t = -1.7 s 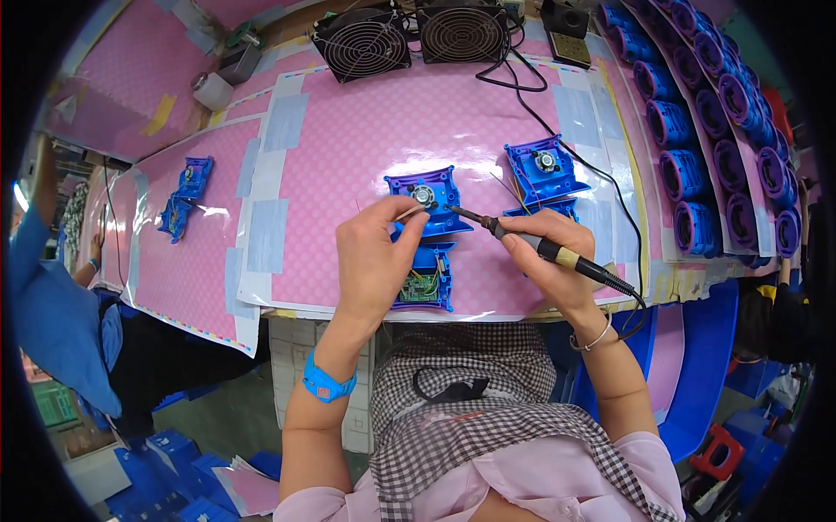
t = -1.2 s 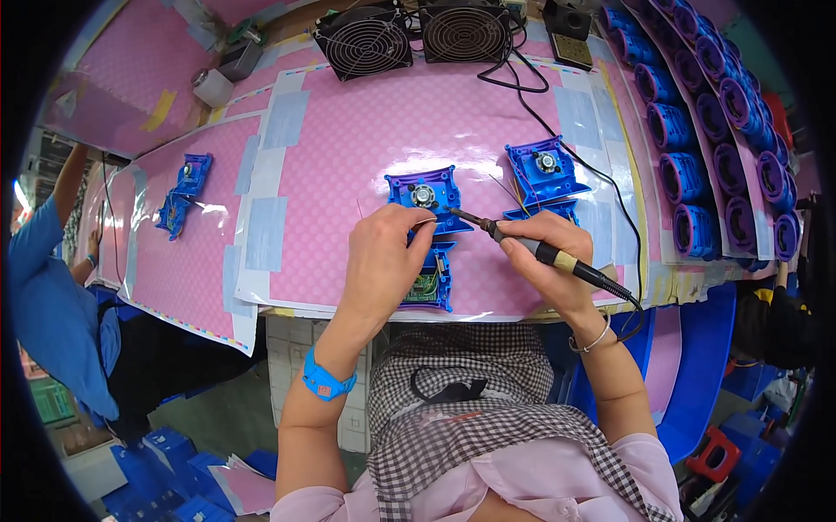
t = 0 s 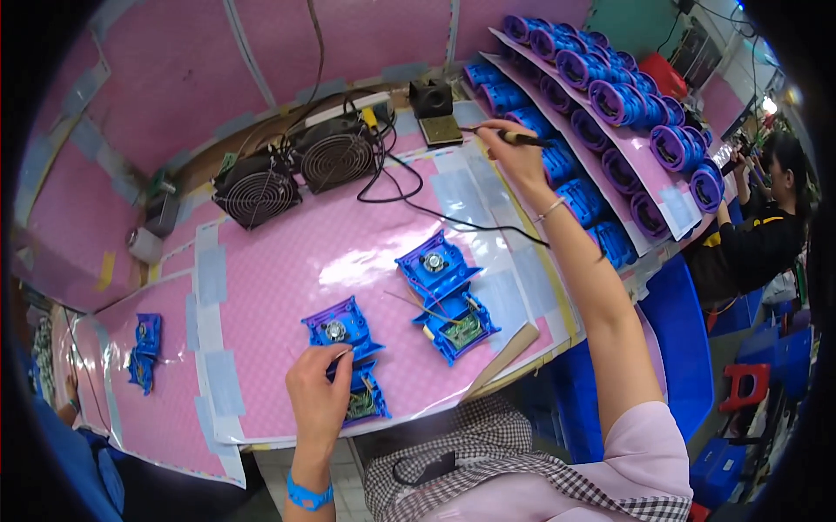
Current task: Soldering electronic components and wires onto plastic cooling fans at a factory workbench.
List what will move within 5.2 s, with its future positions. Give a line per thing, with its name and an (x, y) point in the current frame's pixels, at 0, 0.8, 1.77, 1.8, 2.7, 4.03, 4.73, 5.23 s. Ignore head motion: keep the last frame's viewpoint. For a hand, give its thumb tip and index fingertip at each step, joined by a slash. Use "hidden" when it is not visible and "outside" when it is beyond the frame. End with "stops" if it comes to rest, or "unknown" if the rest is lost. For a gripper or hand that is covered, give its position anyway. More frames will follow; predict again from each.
soldering iron: (507, 136) (509, 133) (495, 136) (493, 136) (469, 323) (448, 327) stops
thin solder wire: (342, 355) (341, 355) (343, 355) (342, 355) (320, 354) hidden hidden (335, 345)
left hand: (348, 354)/(344, 348) (346, 358)/(344, 351) (348, 357)/(345, 350) (347, 357)/(345, 350) (321, 359)/(314, 352) (344, 341)/(341, 330) (319, 346)/(309, 336) (344, 343)/(337, 337)
right hand: (481, 132)/(480, 130) (490, 120)/(489, 129) (474, 124)/(470, 131) (478, 123)/(473, 131) (450, 331)/(440, 313) (425, 333)/(414, 320) stops

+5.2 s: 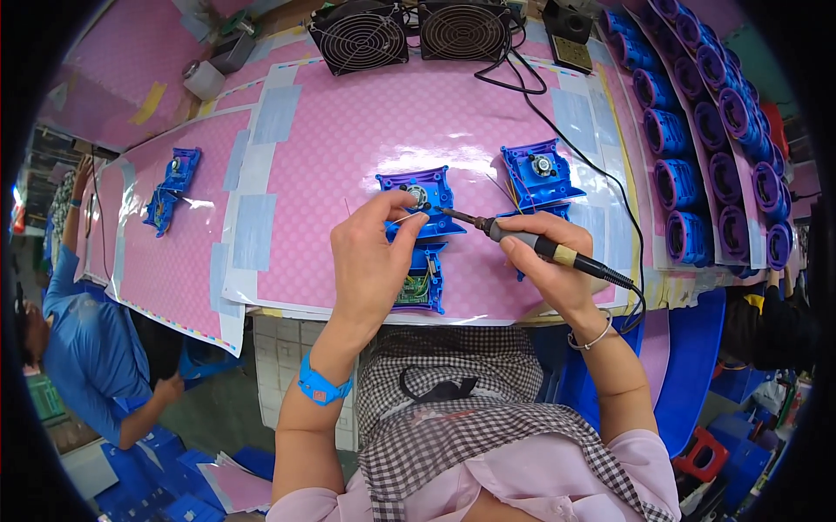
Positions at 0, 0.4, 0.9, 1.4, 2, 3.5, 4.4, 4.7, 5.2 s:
thin solder wire: (408, 217) (420, 227) (420, 226) (420, 227) (420, 225) (396, 222) stops
left hand: (419, 217)/(413, 208) (423, 227)/(420, 219) (424, 227)/(421, 219) (424, 226)/(421, 219) (425, 227)/(422, 219) (402, 225)/(397, 218) (403, 228)/(401, 216) stops
right hand: (509, 241)/(504, 222) (509, 243)/(503, 223) (508, 244)/(503, 222) (511, 242)/(507, 222) (524, 241)/(522, 221) (508, 248)/(508, 227) (489, 246)/(488, 227) (485, 244)/(485, 226) (510, 238)/(508, 219)

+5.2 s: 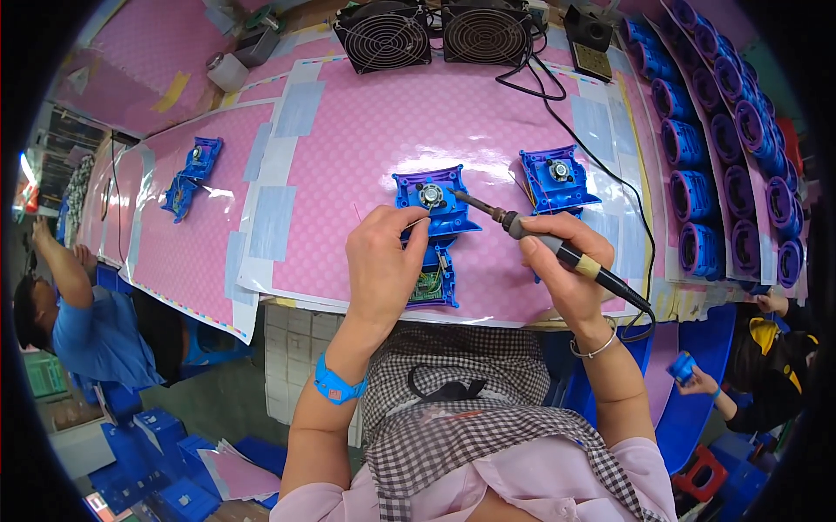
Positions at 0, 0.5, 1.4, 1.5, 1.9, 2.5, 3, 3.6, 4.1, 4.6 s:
soldering iron: (555, 245) (630, 233) (698, 248) (701, 250) (626, 202) (554, 249) (568, 278) (559, 266) stops
thin solder wire: (417, 224) (419, 222) hidden hidden hidden hidden (455, 222) (451, 212) stops
open blue plastic housing assembly: (432, 235) (432, 235) (243, 168) (229, 160) (206, 176) stops
left hand: (423, 222)/(422, 212) (423, 220)/(423, 213) (240, 173)/(241, 178) (219, 168)/(220, 175) (420, 241)/(409, 262) (394, 247)/(377, 260) (439, 226)/(448, 217) (444, 215)/(444, 208) stops
right hand: (526, 241)/(525, 222) (619, 234)/(620, 206) (702, 252)/(697, 225) (700, 255)/(693, 227) (604, 213)/(609, 200) (520, 261)/(521, 243) (547, 270)/(544, 250) (534, 252)/(531, 233) (535, 250)/(533, 232) (526, 256)/(530, 235)

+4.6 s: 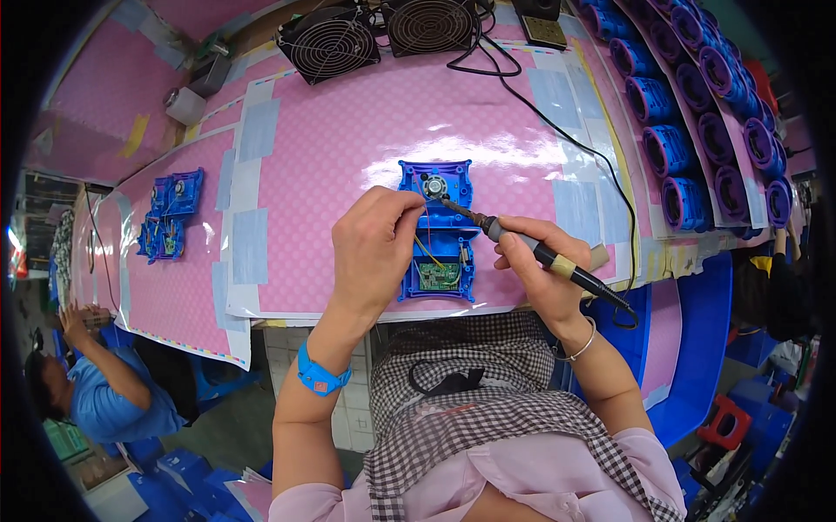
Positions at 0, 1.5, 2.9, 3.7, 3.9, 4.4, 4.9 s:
soldering iron: (534, 249) hidden (550, 243) (562, 242) (568, 240) (569, 238) (564, 244)
thin solder wire: (422, 205) hidden (438, 211) (440, 211) (440, 211) (421, 204) (406, 220)
left hand: (414, 209)/(415, 202) (446, 211)/(447, 195) (438, 216)/(437, 206) (441, 218)/(439, 207) (441, 216)/(438, 207) (420, 206)/(417, 199) (415, 214)/(411, 206)

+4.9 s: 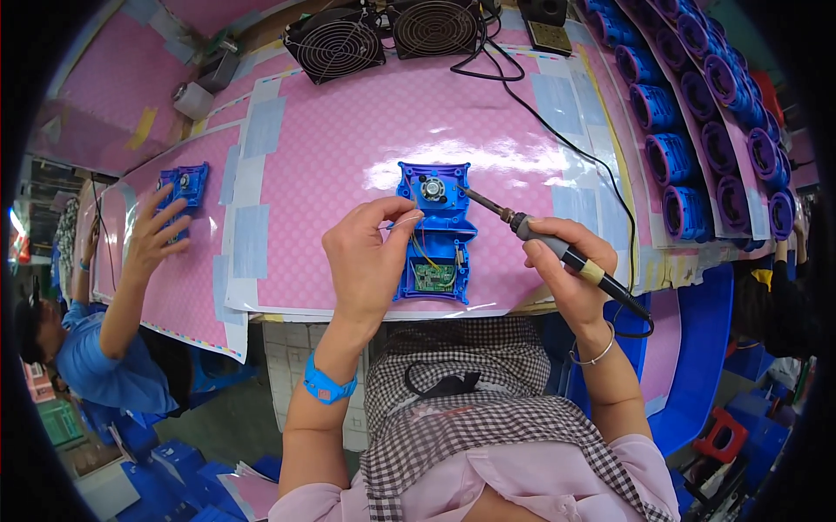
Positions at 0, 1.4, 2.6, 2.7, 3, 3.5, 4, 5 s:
soldering iron: (560, 249) (563, 248) (546, 249) (546, 249) (544, 248) (551, 245) (575, 242) (700, 262)
thin solder wire: (404, 221) (419, 213) (428, 210) (428, 210) (426, 209) (426, 209) (425, 207) hidden
open blue plastic housing assembly: (435, 232) (435, 232) (435, 232) (435, 232) (435, 232) (435, 232) (435, 232) (283, 168)
left hand: (413, 215)/(408, 207) (426, 210)/(422, 204) (434, 215)/(426, 210) (434, 215)/(426, 210) (432, 217)/(426, 210) (433, 218)/(426, 209) (433, 217)/(425, 208) (274, 189)/(269, 192)
right hand: (528, 247)/(529, 223) (534, 240)/(535, 220) (515, 242)/(518, 224) (515, 242)/(518, 224) (515, 241)/(515, 222) (523, 237)/(524, 218) (546, 234)/(550, 210) (695, 277)/(692, 252)

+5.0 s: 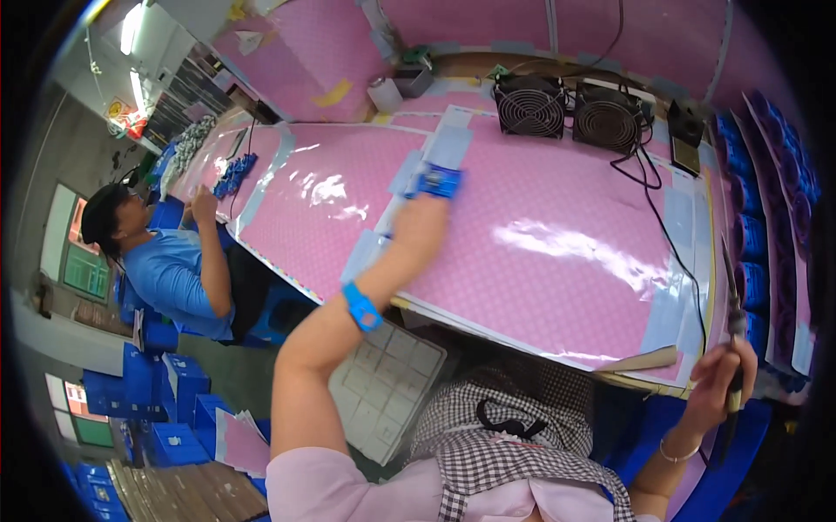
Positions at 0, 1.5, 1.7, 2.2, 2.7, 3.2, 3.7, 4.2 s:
soldering iron: (735, 342) (604, 299) (635, 267) (612, 273) (664, 324) (628, 322) stops
thin solder wire: hidden hidden hidden hidden (489, 282) (551, 277) stops
open blue plastic housing assembly: (428, 200) (314, 184) stops
blue housing half with speaker: hidden (569, 277) (585, 261) (589, 232) (567, 261) stops
blue housing half with circuit board: hidden (561, 312) (559, 306) (535, 319) (549, 319) stops
left hand: (415, 213)/(409, 215) (540, 319)/(524, 307) (537, 329)/(518, 326) (504, 345)/(492, 342) (496, 252)/(501, 251) (541, 279)/(544, 272) stops
right hand: (730, 354)/(730, 334) (588, 307)/(587, 286) (609, 266)/(613, 246) (598, 277)/(599, 265) (649, 315)/(649, 304) (612, 311)/(608, 298) (613, 307)/(611, 294) (614, 305)/(611, 293)

